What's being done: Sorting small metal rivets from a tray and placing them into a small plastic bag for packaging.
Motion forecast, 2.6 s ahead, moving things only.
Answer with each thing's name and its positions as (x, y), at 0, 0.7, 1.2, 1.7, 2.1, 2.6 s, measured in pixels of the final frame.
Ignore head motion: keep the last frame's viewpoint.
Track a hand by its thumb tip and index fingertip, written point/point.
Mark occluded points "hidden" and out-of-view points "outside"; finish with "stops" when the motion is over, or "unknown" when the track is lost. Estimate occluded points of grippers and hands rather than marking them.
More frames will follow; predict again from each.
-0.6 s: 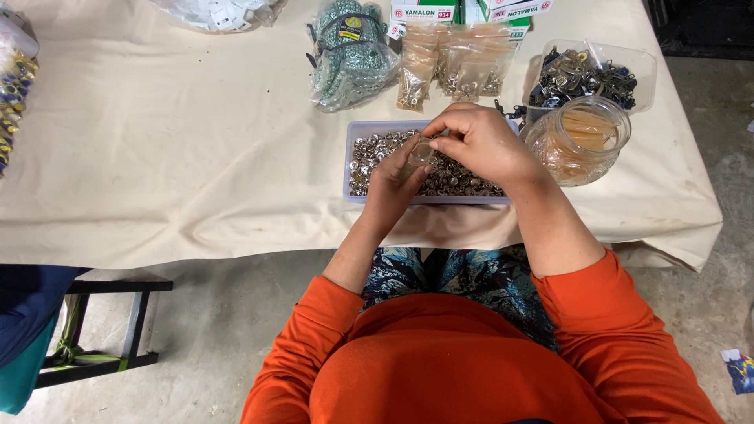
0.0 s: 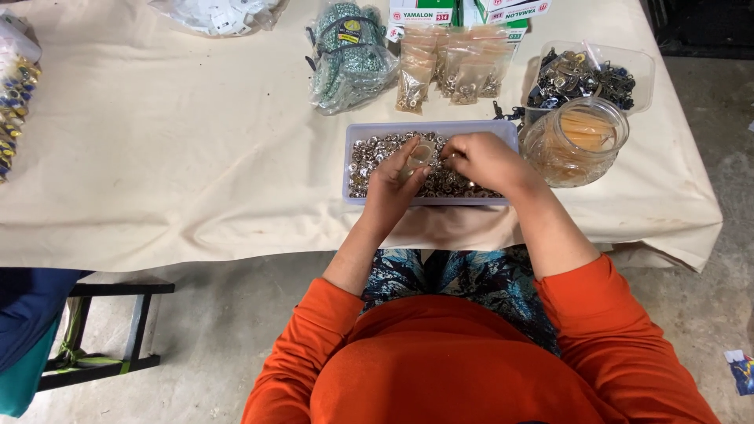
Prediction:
small clear plastic zip bag: (418, 158) (417, 159) (416, 161) (416, 160) (404, 157) (437, 190)
left hand: (431, 170)/(420, 135) (431, 170)/(422, 135) (436, 167)/(425, 133) (434, 169)/(423, 135) (411, 154)/(398, 120) (444, 195)/(428, 141)
right hand: (452, 162)/(447, 157) (439, 140)/(427, 141) (432, 141)/(422, 140) (424, 150)/(415, 140) (447, 146)/(437, 123) (442, 182)/(447, 170)

